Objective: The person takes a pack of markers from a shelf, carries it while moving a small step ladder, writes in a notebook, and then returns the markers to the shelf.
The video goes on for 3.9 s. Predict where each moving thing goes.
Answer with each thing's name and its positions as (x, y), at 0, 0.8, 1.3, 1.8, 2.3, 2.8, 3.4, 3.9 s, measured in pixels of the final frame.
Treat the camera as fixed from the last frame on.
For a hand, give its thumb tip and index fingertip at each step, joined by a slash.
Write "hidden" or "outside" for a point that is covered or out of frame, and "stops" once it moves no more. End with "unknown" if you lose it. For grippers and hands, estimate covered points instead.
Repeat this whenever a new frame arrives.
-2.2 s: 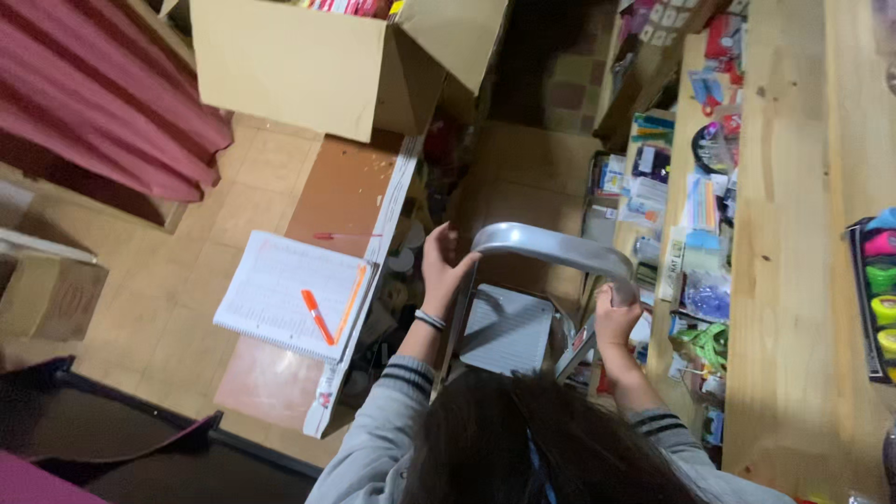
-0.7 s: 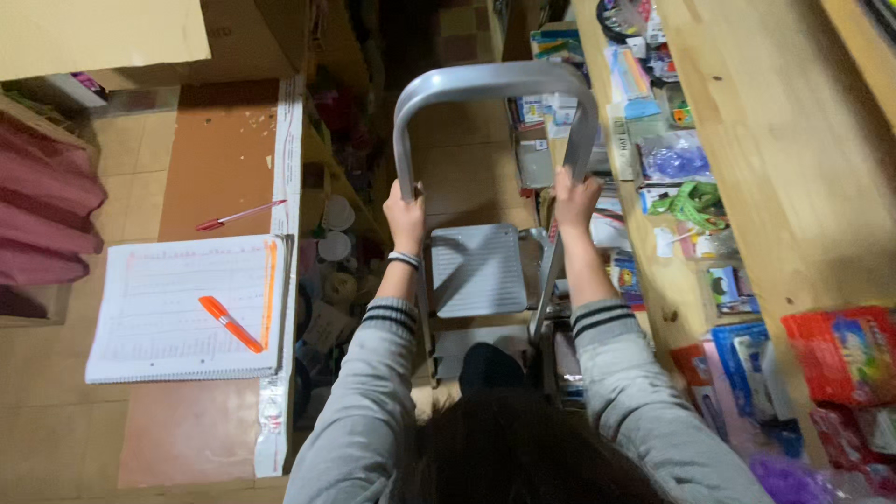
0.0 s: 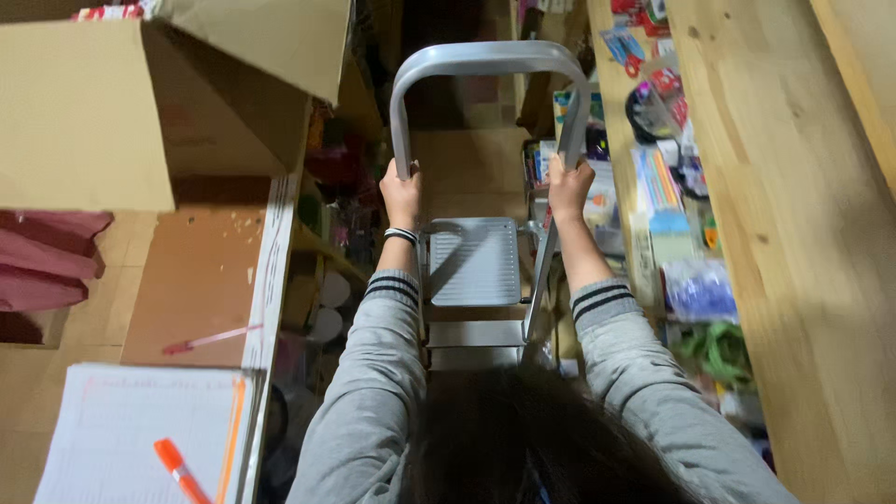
small metal step ladder: (477, 241) (476, 73) (475, 30) (469, 5) stops
left hand: (413, 162)/(410, 170) (418, 1)/(418, 8) outside outside outside outside outside outside
right hand: (555, 157)/(554, 165) outside outside outside outside outside outside outside

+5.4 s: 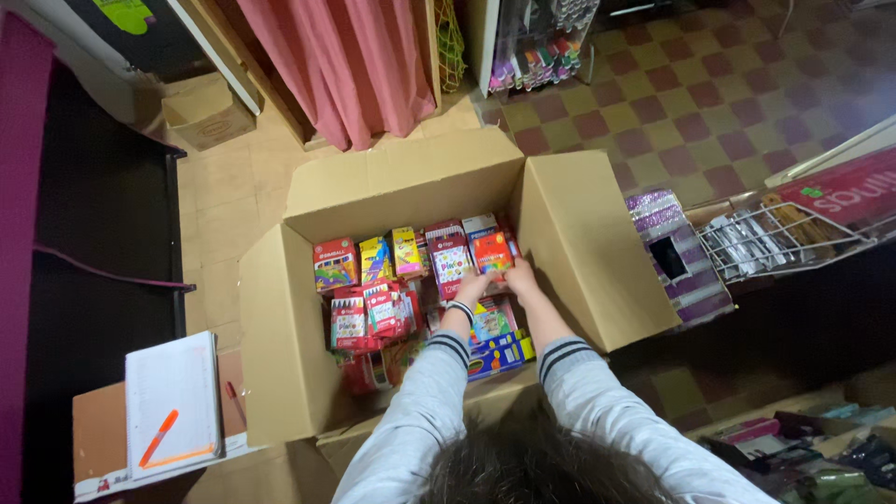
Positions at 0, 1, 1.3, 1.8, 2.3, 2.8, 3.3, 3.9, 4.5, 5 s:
small metal step ladder: (593, 490) (593, 490) (593, 490) (593, 490) (593, 490) (593, 490) (593, 490) outside outside outside
red pack of markers: (491, 255) outside outside outside outside outside outside outside outside outside
left hand: (503, 275)/(490, 265) outside outside outside outside outside outside/(695, 491) outside outside outside
right hand: (497, 277)/(498, 263) outside outside outside outside outside outside outside outside outside

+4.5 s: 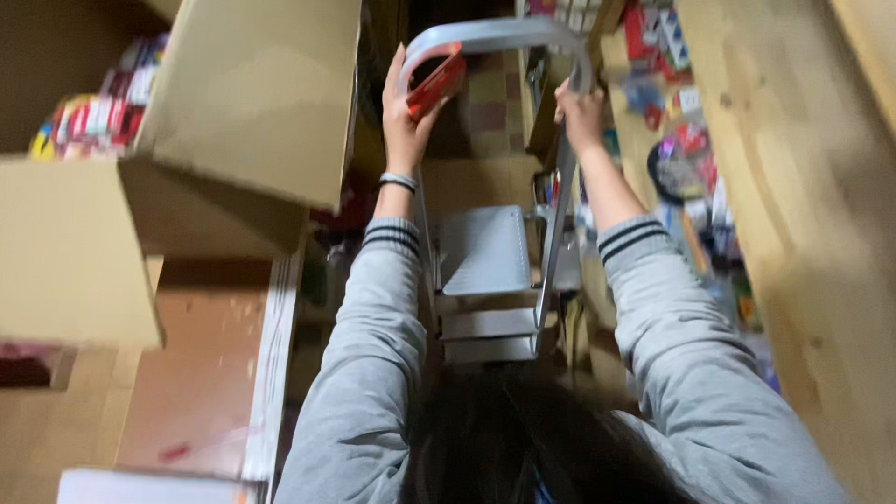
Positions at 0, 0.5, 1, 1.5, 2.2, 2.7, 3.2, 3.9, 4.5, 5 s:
small metal step ladder: (484, 235) (477, 382) (457, 423) (357, 498) stops
red pack of markers: (435, 81) (414, 266) (368, 438) outside outside outside stops
left hand: (447, 96)/(441, 89) (421, 277)/(416, 288) (364, 458)/(360, 423) outside outside outside outside outside outside outside
right hand: (559, 88)/(558, 102) (560, 255)/(559, 258) (561, 282)/(558, 280) outside outside outside outside outside outside outside

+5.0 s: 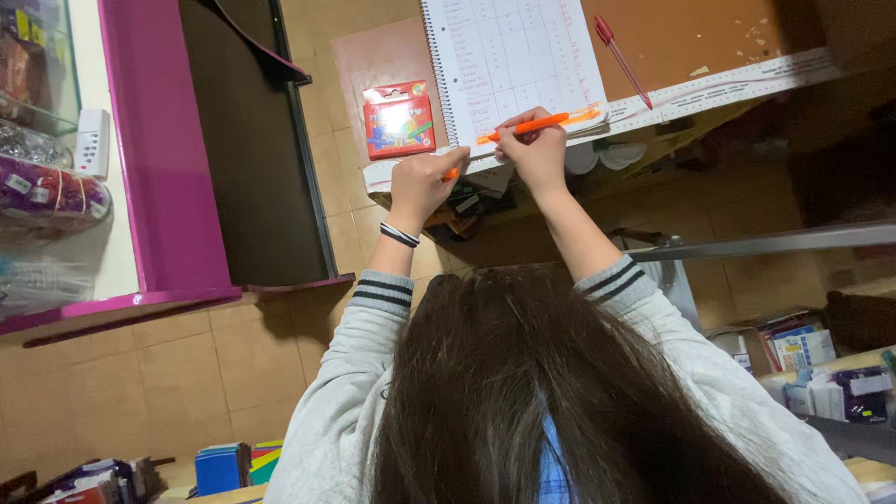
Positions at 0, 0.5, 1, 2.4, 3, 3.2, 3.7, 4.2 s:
orange highlighter: (525, 127) (572, 120) (616, 112) (609, 105) (620, 105) (639, 100) (540, 151) (523, 159)
left hand: (459, 165)/(468, 150) (463, 164)/(467, 153) (463, 163)/(467, 152) (461, 160)/(465, 153) (463, 159)/(464, 153) (460, 160)/(464, 152) (495, 168)/(496, 151) (491, 172)/(493, 162)
right hand: (499, 131)/(506, 126) (542, 121)/(551, 117) (586, 112)/(595, 109) (581, 108)/(588, 103) (590, 109)/(596, 107) (610, 103)/(621, 104) (518, 159)/(526, 149) (498, 161)/(503, 154)

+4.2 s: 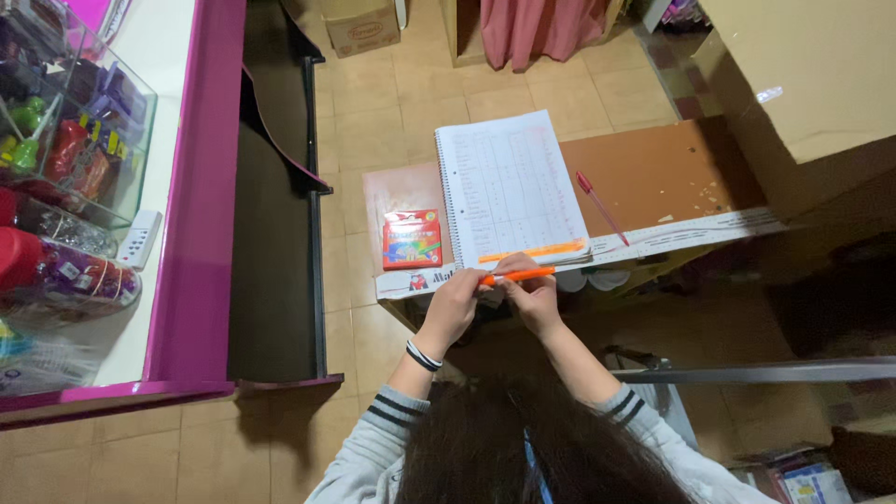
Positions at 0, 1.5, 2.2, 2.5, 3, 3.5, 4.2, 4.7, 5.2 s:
small metal step ladder: (665, 406) (665, 406) (706, 485) (683, 477) (613, 494) (601, 482) outside stops
red pack of markers: (412, 238) (604, 368) (874, 467) (814, 448) (724, 493) (697, 462) outside outside hidden
orange highlighter: (517, 276) (524, 222) (524, 222) (524, 222) (524, 222) (524, 222) (524, 222) (524, 222) hidden
left hand: (488, 286)/(490, 278) (573, 357)/(600, 314) (833, 441)/(829, 422) (780, 428)/(773, 407) (701, 467)/(683, 431) (678, 430)/(668, 408) (711, 456)/(704, 439) outside outside
right hand: (494, 278)/(499, 272) (618, 386)/(618, 374) outside outside outside outside outside outside outside

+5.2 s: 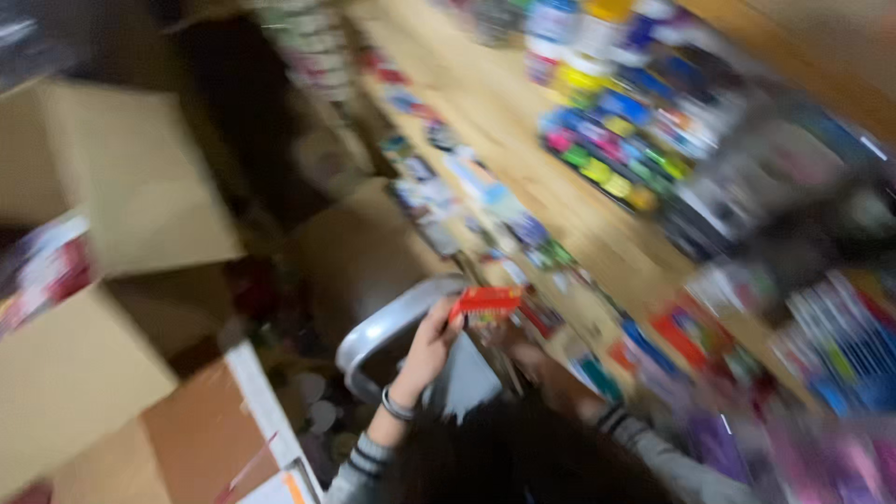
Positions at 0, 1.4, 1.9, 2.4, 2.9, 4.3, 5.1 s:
red pack of markers: (486, 305) (774, 350) (774, 350) (774, 350) (740, 327) (738, 320) (681, 283)
stack of red marker packs: (689, 333) (689, 333) (689, 333) (689, 333) (689, 333) (683, 319) (636, 286)
left hand: (463, 314)/(470, 304) (641, 275)/(642, 264) (556, 182)/(562, 182) (667, 320)/(674, 279) (681, 315)/(684, 285) (672, 334)/(684, 300) (615, 281)/(623, 257)
right hand: (505, 314)/(494, 309) (595, 403)/(571, 377) (597, 413)/(583, 389) (662, 362)/(677, 358) (704, 338)/(732, 339) (667, 341)/(717, 341) (633, 320)/(670, 307)

